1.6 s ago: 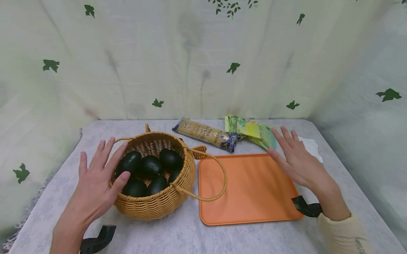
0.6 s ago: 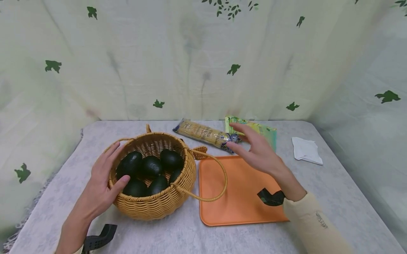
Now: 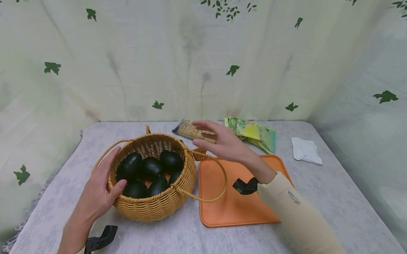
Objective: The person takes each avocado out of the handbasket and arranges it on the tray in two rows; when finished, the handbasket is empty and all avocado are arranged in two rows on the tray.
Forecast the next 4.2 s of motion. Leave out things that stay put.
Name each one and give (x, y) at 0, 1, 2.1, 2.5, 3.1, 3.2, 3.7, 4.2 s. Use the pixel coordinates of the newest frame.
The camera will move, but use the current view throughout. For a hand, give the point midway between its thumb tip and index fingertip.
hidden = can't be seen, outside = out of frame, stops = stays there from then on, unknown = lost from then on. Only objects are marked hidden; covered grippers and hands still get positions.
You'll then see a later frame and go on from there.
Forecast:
right hand: (187, 133) (146, 138) (125, 151) (125, 156) (124, 161) (124, 162) (124, 162) (124, 158)

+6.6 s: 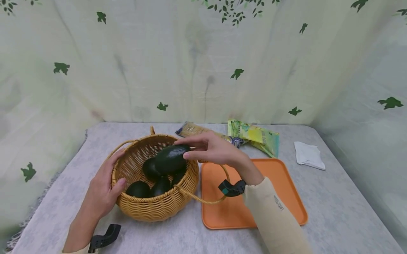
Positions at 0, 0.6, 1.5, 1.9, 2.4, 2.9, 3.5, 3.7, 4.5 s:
dark green avocado: (172, 159) (187, 159) (212, 152) (223, 147) (227, 147) (221, 161) (212, 171) (211, 172) (210, 174)
right hand: (174, 150) (194, 152) (215, 144) (226, 139) (228, 139) (219, 152) (209, 158) (206, 159) (205, 159)

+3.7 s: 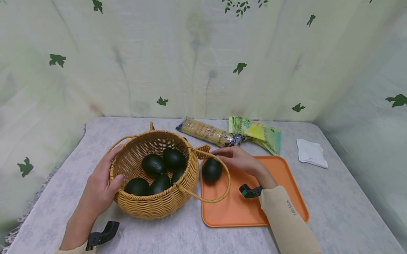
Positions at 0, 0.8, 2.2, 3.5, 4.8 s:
right hand: (206, 157) (206, 156) (180, 129) (131, 143) (131, 157)

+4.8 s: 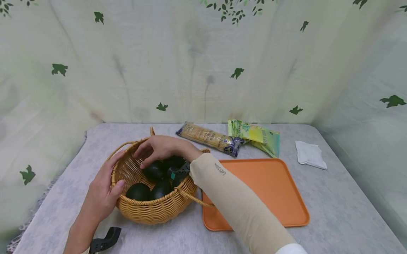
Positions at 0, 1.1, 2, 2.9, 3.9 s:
right hand: (132, 162) (141, 169) (140, 173) (139, 173) (134, 161)

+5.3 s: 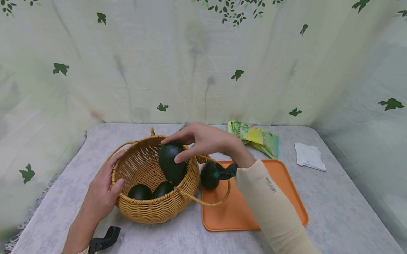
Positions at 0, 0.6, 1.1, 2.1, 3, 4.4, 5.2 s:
dark green avocado: (172, 162) (190, 157) (205, 160) (229, 159) (227, 169) (224, 167) (224, 166)
right hand: (163, 153) (183, 149) (201, 152) (226, 152) (222, 163) (221, 158) (216, 143)

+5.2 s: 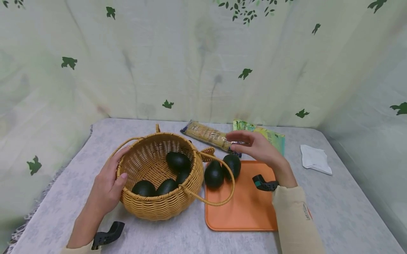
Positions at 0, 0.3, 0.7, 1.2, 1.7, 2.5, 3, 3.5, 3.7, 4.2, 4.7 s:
right hand: (222, 142) (217, 138) (206, 133) (189, 133) (172, 137) (150, 146) (143, 149) (135, 147) (133, 149) (140, 154) (141, 157)

